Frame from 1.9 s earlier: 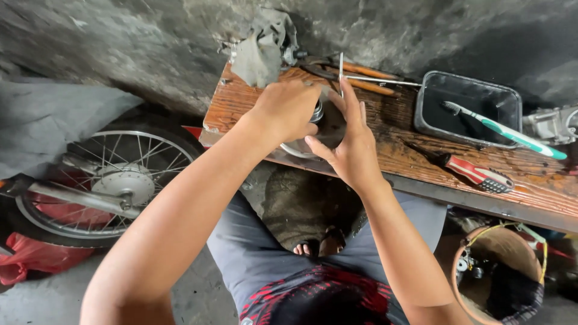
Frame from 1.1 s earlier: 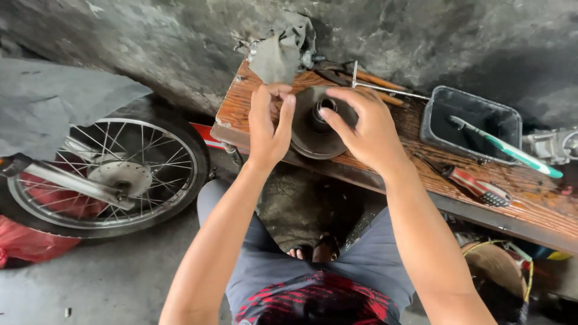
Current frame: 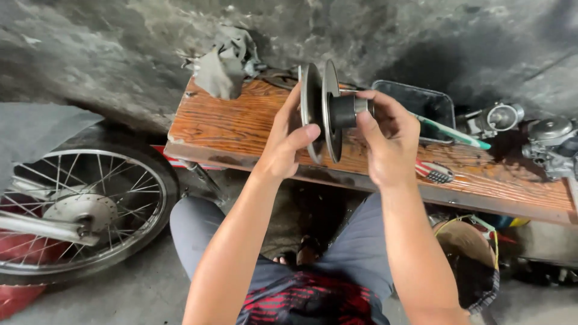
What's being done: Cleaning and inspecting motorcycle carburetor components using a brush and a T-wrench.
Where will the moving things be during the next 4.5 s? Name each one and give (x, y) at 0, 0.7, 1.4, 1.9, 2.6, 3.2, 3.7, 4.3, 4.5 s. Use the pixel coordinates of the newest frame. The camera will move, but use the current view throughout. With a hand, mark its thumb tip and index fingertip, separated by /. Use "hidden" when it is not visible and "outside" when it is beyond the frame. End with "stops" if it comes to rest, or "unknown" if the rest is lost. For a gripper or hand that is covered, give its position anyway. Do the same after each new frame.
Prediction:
metal pulley assembly: (329, 111) (380, 126) (386, 132) (374, 121) (365, 118) (367, 119) (362, 134) stops
left hand: (313, 130)/(309, 78) (388, 157)/(364, 81) (386, 170)/(363, 87) (373, 150)/(349, 83) (356, 141)/(338, 84) (354, 129)/(342, 86) (340, 130)/(340, 104) (334, 115)/(338, 122) (345, 129)/(338, 111)
right hand: (358, 111)/(362, 92) (367, 180)/(383, 116) (370, 186)/(388, 124) (416, 97)/(381, 79) (387, 128)/(389, 92) (372, 167)/(379, 105) (357, 190)/(371, 121) (349, 195)/(367, 125) (351, 191)/(368, 124)

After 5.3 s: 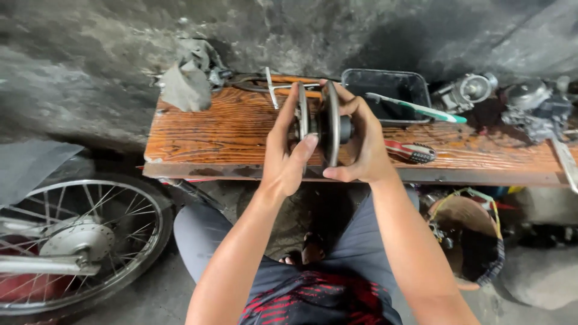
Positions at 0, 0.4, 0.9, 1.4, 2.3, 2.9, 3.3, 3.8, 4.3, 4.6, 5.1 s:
metal pulley assembly: (322, 126) (314, 134) (314, 129) (317, 129) (312, 132) (355, 107) (355, 106) (326, 132) (294, 137) (283, 135) (231, 153)
left hand: (313, 138)/(295, 83) (285, 104)/(304, 119) (298, 134)/(291, 90) (306, 135)/(290, 91) (275, 107)/(308, 105) (272, 126)/(276, 108) (296, 134)/(295, 109) (276, 150)/(272, 98) (246, 147)/(275, 118) (240, 148)/(256, 118) (178, 166)/(172, 142)
right hand: (319, 180)/(334, 118) (302, 186)/(317, 123) (307, 186)/(324, 120) (323, 184)/(331, 117) (304, 191)/(316, 131) (416, 111)/(368, 84) (404, 112)/(358, 86) (324, 167)/(333, 76) (292, 159)/(297, 117) (307, 122)/(307, 110) (246, 128)/(241, 132)

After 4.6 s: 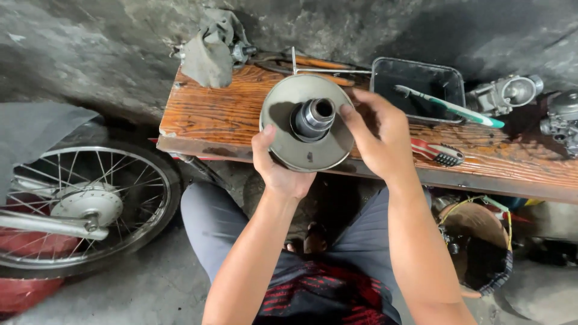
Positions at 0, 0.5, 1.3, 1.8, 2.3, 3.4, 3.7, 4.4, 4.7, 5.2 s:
metal pulley assembly: (307, 122) (248, 135) (185, 110) (205, 113) stops
small silver carburetor: (506, 95) (506, 95) (506, 95) (506, 95) (506, 95) (506, 95) (506, 95) (506, 95) (506, 95) (509, 114)
left hand: (266, 129)/(285, 100) (201, 141)/(195, 116) (129, 113)/(142, 96) (165, 99)/(134, 84) (193, 100)/(168, 84) (243, 97)/(196, 69) (400, 93)/(370, 36) (522, 125)/(512, 80) (504, 130)/(517, 81) (508, 126)/(518, 92)
right hand: (342, 110)/(342, 97) (274, 109)/(268, 113) (220, 98)/(215, 82) (214, 90)/(218, 62) (225, 48)/(215, 26) (288, 72)/(287, 33) (381, 83)/(410, 37) (520, 116)/(568, 84) (535, 117)/(577, 94) (517, 109)/(544, 96)

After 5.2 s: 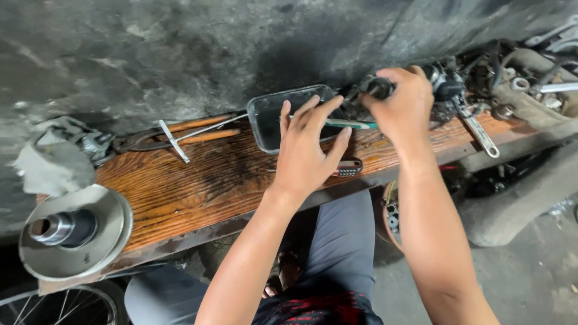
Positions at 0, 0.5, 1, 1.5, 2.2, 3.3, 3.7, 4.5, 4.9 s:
small silver carburetor: (370, 93) (325, 69) (177, 169) (174, 174) (178, 181) (179, 192) (182, 197) (179, 181) (179, 177)
left hand: (348, 130)/(341, 97) (277, 165)/(246, 121) (193, 199)/(146, 162) (193, 201)/(143, 169) (192, 204)/(136, 159) (194, 210)/(144, 166) (191, 213)/(143, 170) (194, 201)/(149, 163) (190, 200)/(151, 164)
right hand: (364, 96)/(378, 77) (304, 95)/(335, 53) (155, 202)/(164, 178) (181, 189)/(192, 177) (181, 164)/(192, 166) (169, 163)/(188, 171) (183, 170)/(197, 175) (177, 162)/(194, 177) (179, 161)/(190, 166)

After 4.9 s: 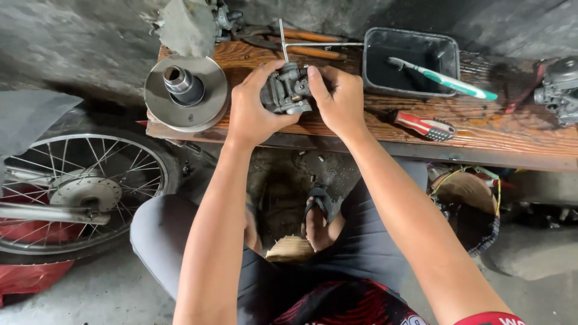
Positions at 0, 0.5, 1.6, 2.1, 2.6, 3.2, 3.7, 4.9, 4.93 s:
small silver carburetor: (287, 90) (287, 89) (321, 65) (324, 73) (331, 64) (334, 71) (344, 75) (338, 74) (339, 74)
left hand: (296, 114)/(283, 64) (297, 111)/(284, 61) (335, 102)/(331, 28) (334, 89)/(333, 49) (345, 96)/(331, 26) (349, 98)/(334, 31) (364, 97)/(350, 38) (359, 96)/(342, 38) (359, 97)/(343, 39)
right hand: (310, 72)/(310, 83) (308, 71)/(313, 92) (364, 34)/(371, 83) (360, 50)/(373, 72) (386, 29)/(384, 76) (379, 26)/(376, 74) (395, 36)/(388, 80) (389, 40)/(375, 74) (391, 40)/(377, 76)

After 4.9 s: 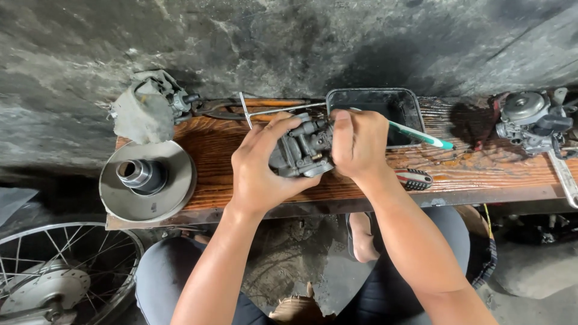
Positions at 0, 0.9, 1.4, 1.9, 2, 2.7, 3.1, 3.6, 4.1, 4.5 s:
small silver carburetor: (303, 147) (286, 142) (281, 139) (280, 137) (278, 133) (277, 132) (280, 137) stops
round carburetor top cap: hidden hidden (346, 105) (340, 132) (340, 132) (340, 132) hidden hidden hidden hidden
metal coil spring: hidden hidden (330, 114) (344, 108) (346, 103) (311, 102) stops
left hand: (326, 165)/(299, 118) (298, 152)/(279, 123) (291, 144)/(274, 118) (292, 146)/(273, 117) (291, 144)/(269, 114) (291, 149)/(266, 114) (300, 161)/(278, 117) (287, 138)/(274, 117) (291, 150)/(274, 113) (297, 158)/(276, 112)
right hand: (345, 112)/(340, 141) (358, 91)/(337, 118) (352, 101)/(342, 104) (334, 113)/(327, 107) (344, 103)/(340, 93) (342, 99)/(336, 93) (308, 139)/(308, 148) (301, 135)/(306, 141) (302, 128)/(307, 136) (307, 132)/(314, 148)

